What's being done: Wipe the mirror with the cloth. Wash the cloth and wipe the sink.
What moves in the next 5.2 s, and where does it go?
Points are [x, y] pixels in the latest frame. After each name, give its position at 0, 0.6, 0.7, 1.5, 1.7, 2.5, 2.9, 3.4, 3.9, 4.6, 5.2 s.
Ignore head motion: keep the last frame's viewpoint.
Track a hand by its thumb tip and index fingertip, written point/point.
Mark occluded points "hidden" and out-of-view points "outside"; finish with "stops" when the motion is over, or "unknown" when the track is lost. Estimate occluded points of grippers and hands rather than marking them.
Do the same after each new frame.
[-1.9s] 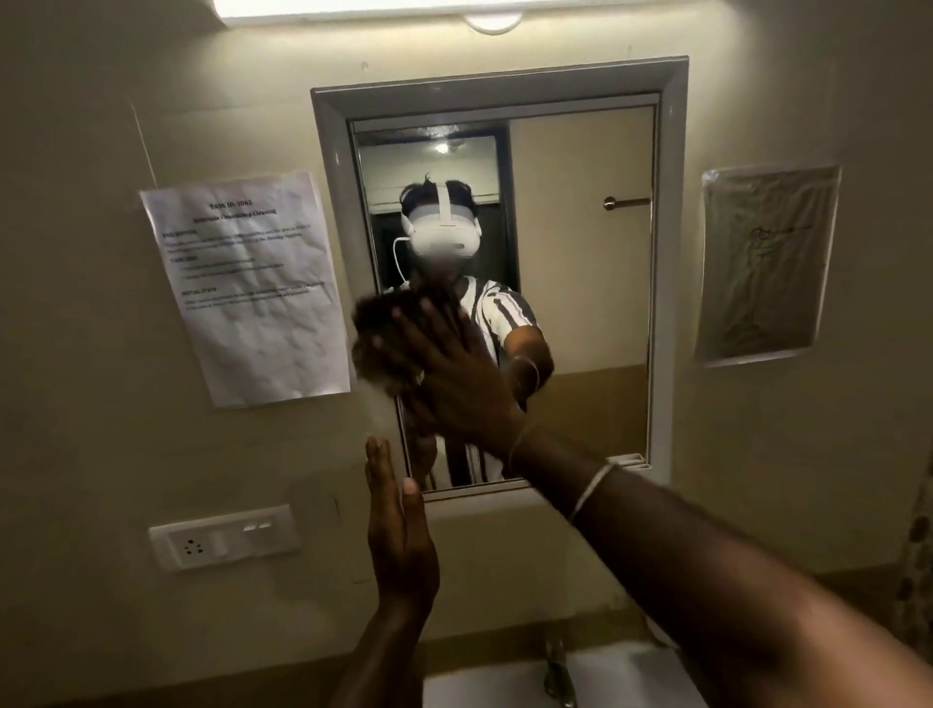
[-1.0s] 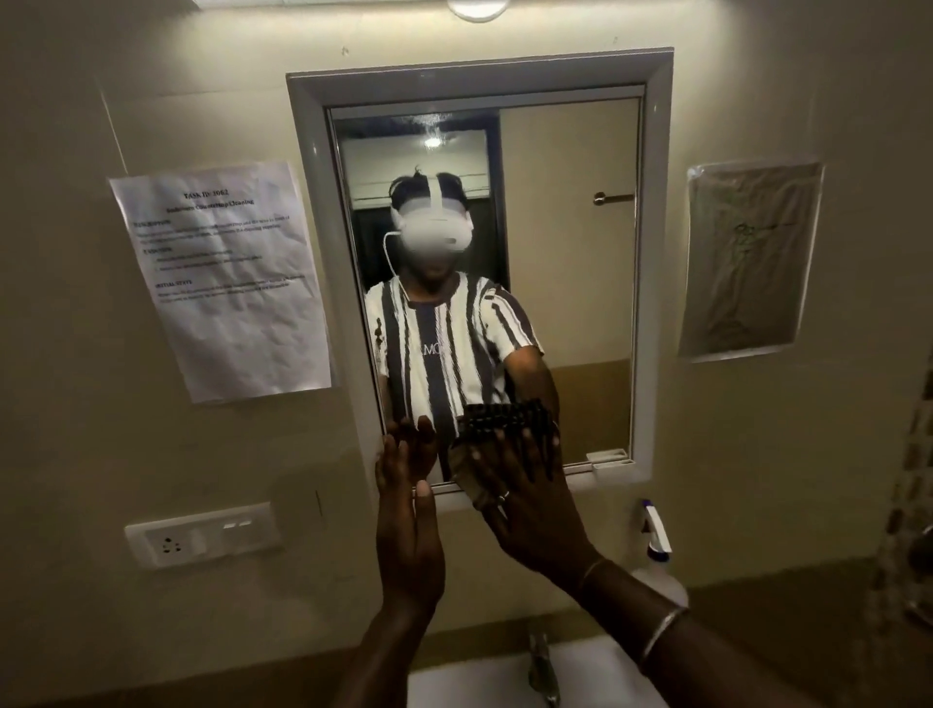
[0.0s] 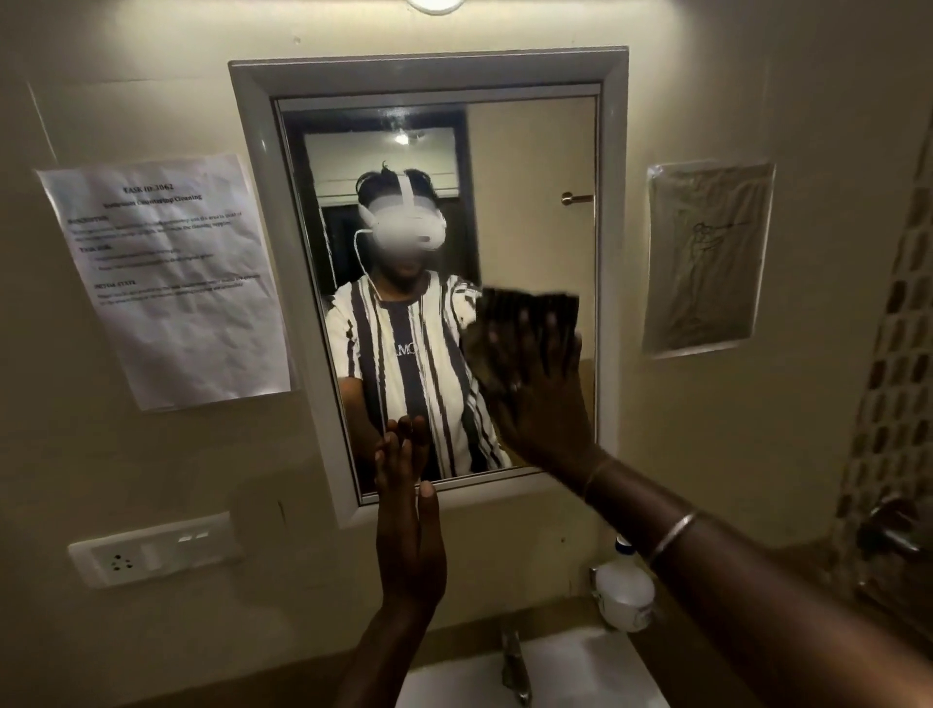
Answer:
dark checked cloth: [522, 328] [568, 386] [567, 352] [566, 229] [571, 379] [514, 482] [487, 573] [544, 653] [506, 625] [507, 655] [507, 682]
left hand: [422, 482]/[401, 440] [440, 483]/[421, 439] [442, 483]/[422, 439] [440, 480]/[420, 438] [444, 488]/[423, 444] [452, 561]/[476, 551] [463, 576]/[496, 577] [507, 641]/[518, 630] [481, 681]/[482, 678] [477, 697]/[483, 693] [479, 703]/[487, 699]
right hand: [493, 377]/[509, 322] [510, 420]/[567, 377] [506, 391]/[563, 344] [524, 282]/[562, 220] [540, 419]/[558, 372] [488, 540]/[489, 485] [485, 586]/[476, 555] [552, 623]/[551, 611] [496, 661]/[486, 644] outside/[497, 646] outside/[509, 658]

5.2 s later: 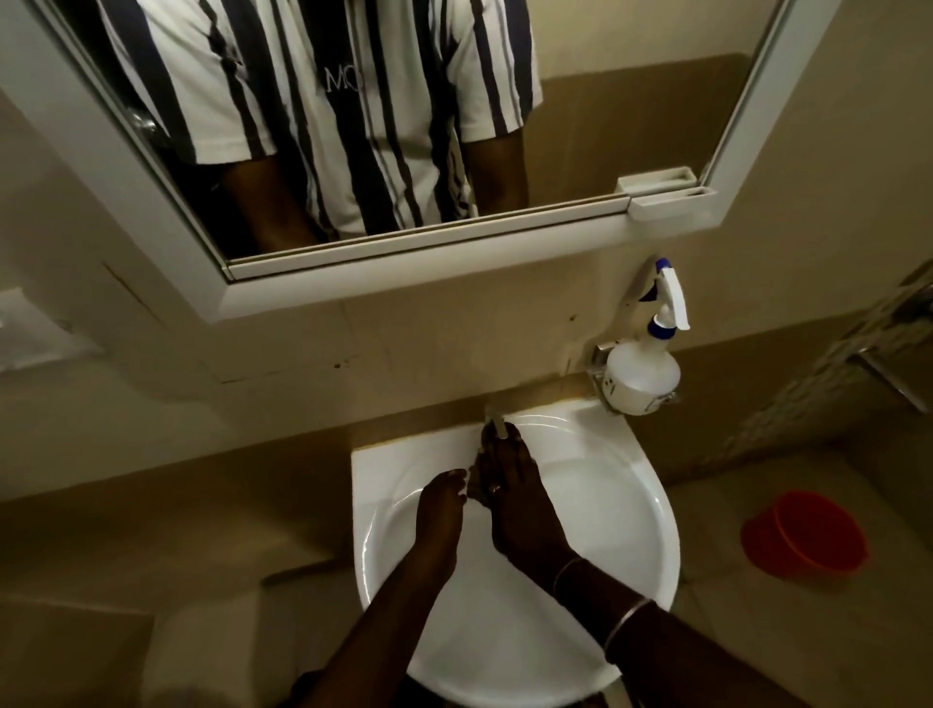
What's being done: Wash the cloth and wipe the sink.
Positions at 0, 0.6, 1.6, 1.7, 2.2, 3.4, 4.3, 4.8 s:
dark checked cloth: [490, 460] [505, 482] [513, 421] [503, 439] [505, 448] [455, 467] [475, 424] [506, 496]
left hand: [459, 480]/[468, 474] [464, 467]/[472, 458] [482, 427]/[499, 422] [481, 425]/[500, 418] [485, 422]/[499, 414] [447, 459]/[431, 452] [492, 421]/[481, 419] [493, 478]/[495, 462]
right hand: [494, 493]/[493, 439] [503, 525]/[503, 464] [506, 424]/[506, 408] [505, 443]/[510, 422] [509, 425]/[500, 416] [537, 494]/[501, 501] [562, 526]/[534, 533] [563, 538]/[538, 546]

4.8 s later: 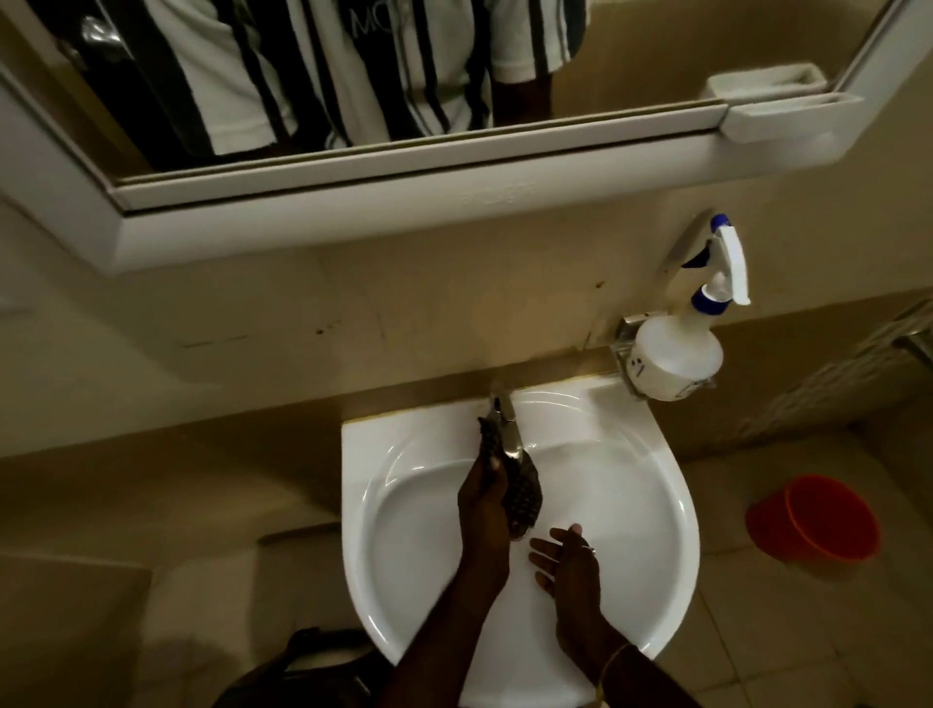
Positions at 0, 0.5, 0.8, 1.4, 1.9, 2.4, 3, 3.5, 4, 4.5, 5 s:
dark checked cloth: [513, 485] [454, 432] [453, 431] [388, 439] [447, 432] [450, 433] [367, 519] [447, 693] [638, 657] [667, 500] [581, 405]
left hand: [500, 465]/[502, 445] [482, 468]/[480, 421] [443, 477]/[445, 439] [371, 493]/[364, 443] [420, 473]/[427, 429] [428, 470]/[433, 427] [359, 577]/[349, 526] outside/[452, 675] outside/[605, 686] [685, 558]/[651, 521] [588, 476]/[565, 427]
right hand: [573, 529]/[544, 535] [528, 541]/[520, 544] [452, 485]/[455, 456] [351, 469]/[363, 426] [422, 457]/[447, 416] [435, 458]/[456, 419] [346, 556]/[356, 507] outside/[454, 663] [640, 692]/[628, 629] [661, 533]/[675, 487] [572, 429]/[581, 392]

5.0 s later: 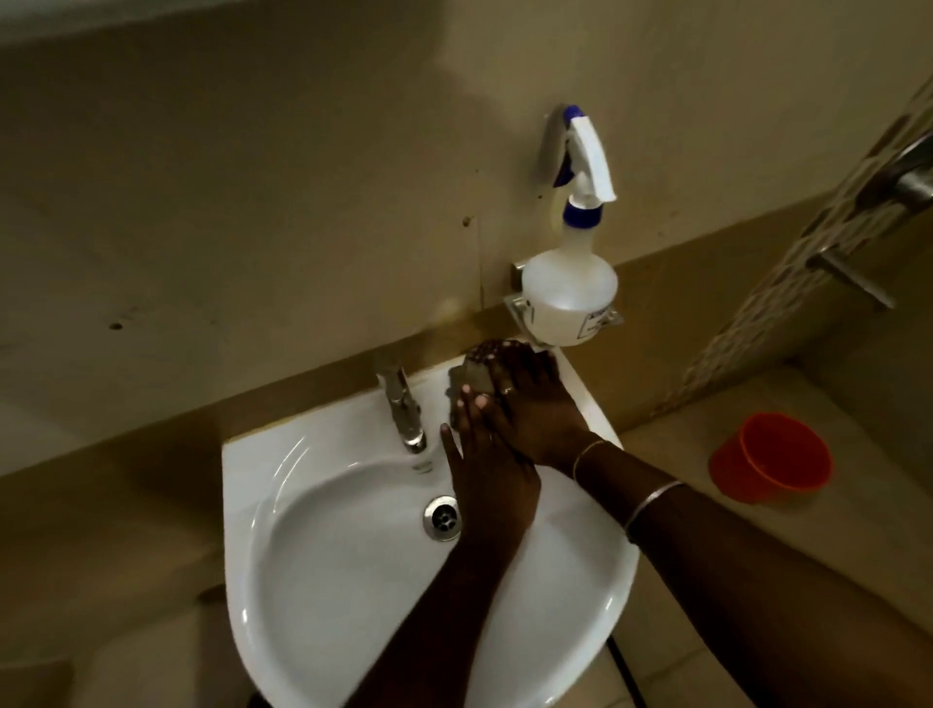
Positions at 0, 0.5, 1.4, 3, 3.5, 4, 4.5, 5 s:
dark checked cloth: [493, 374] [464, 377] [590, 436] [332, 502] [383, 484] [434, 466] [419, 482] [347, 605]
left hand: [512, 452]/[479, 402] [486, 453]/[458, 409] [625, 525]/[594, 449] [224, 526]/[223, 491] unknown
right hand: [484, 402]/[492, 361] [457, 407]/[457, 369] [600, 474]/[607, 423] [278, 470]/[318, 493] unknown

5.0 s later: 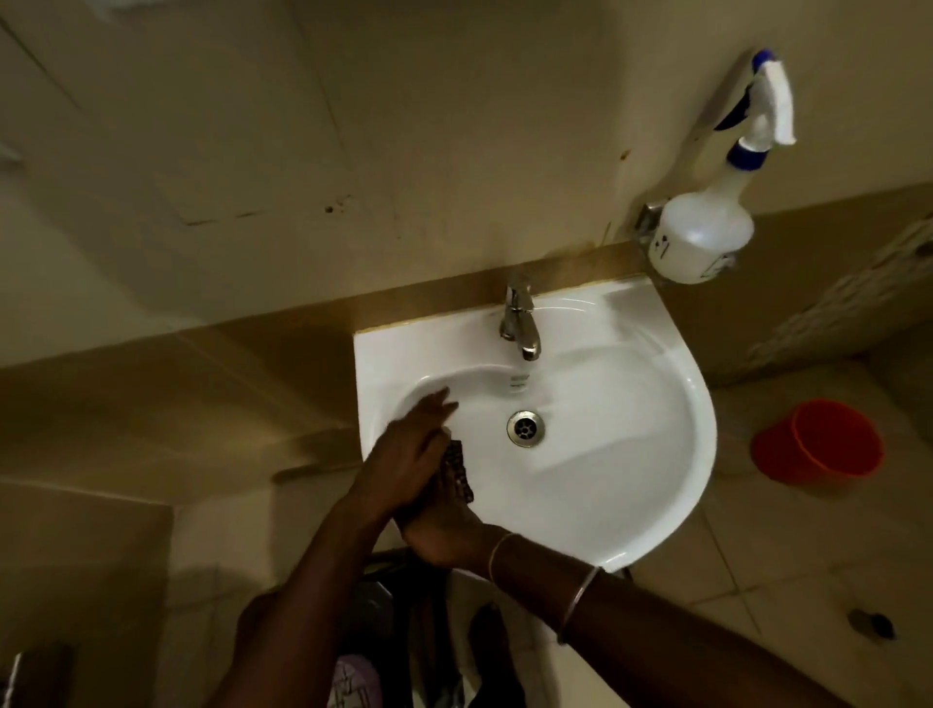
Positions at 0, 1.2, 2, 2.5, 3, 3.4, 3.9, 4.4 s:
dark checked cloth: [452, 473] hidden hidden [641, 433] [440, 439] [503, 411] [633, 381] [474, 410]
left hand: [442, 429]/[452, 400] [591, 439]/[581, 426] [559, 448]/[550, 439] [588, 508]/[571, 495] [457, 456]/[462, 443] [513, 445]/[502, 418] [634, 429]/[631, 397] [477, 440]/[469, 406]

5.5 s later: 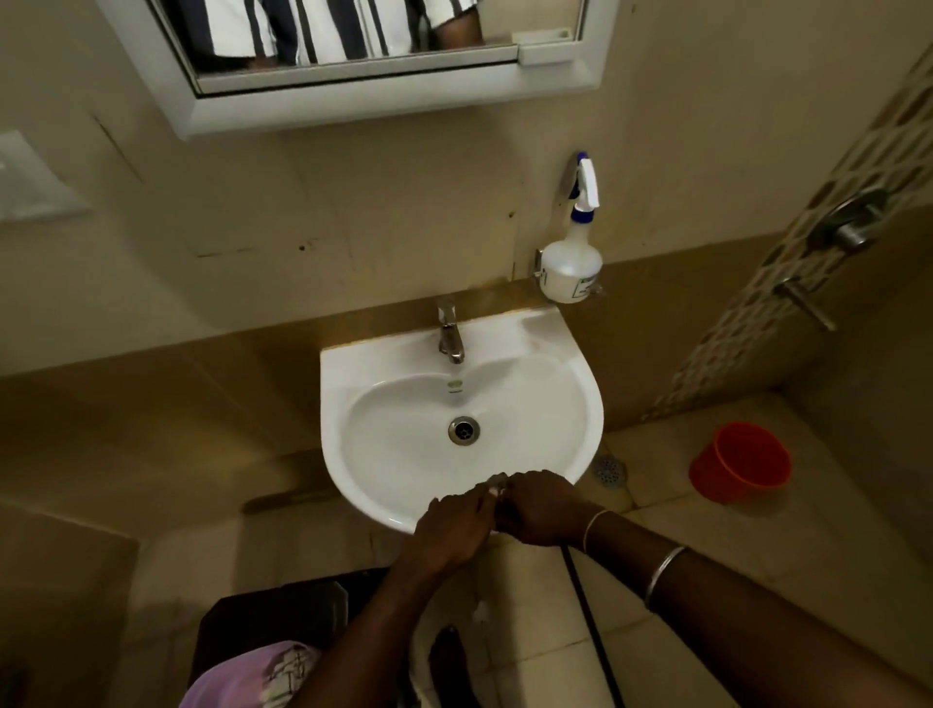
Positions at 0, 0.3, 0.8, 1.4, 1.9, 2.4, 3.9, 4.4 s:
dark checked cloth: [500, 496] [545, 466] [559, 450] [426, 512] [330, 442] [340, 376] [438, 316] [439, 314]
left hand: [490, 493]/[495, 495] [466, 504]/[465, 503] [427, 544]/[416, 502] [362, 464]/[359, 459] [298, 450]/[303, 440] [334, 414]/[327, 400] [369, 412]/[370, 395] [383, 406]/[385, 392]
right hand: [487, 515]/[502, 509] [532, 480]/[524, 465] [553, 476]/[554, 466] [440, 572]/[428, 530] [324, 469]/[314, 437] [330, 414]/[323, 383] [454, 308]/[450, 320] [458, 312]/[444, 321]

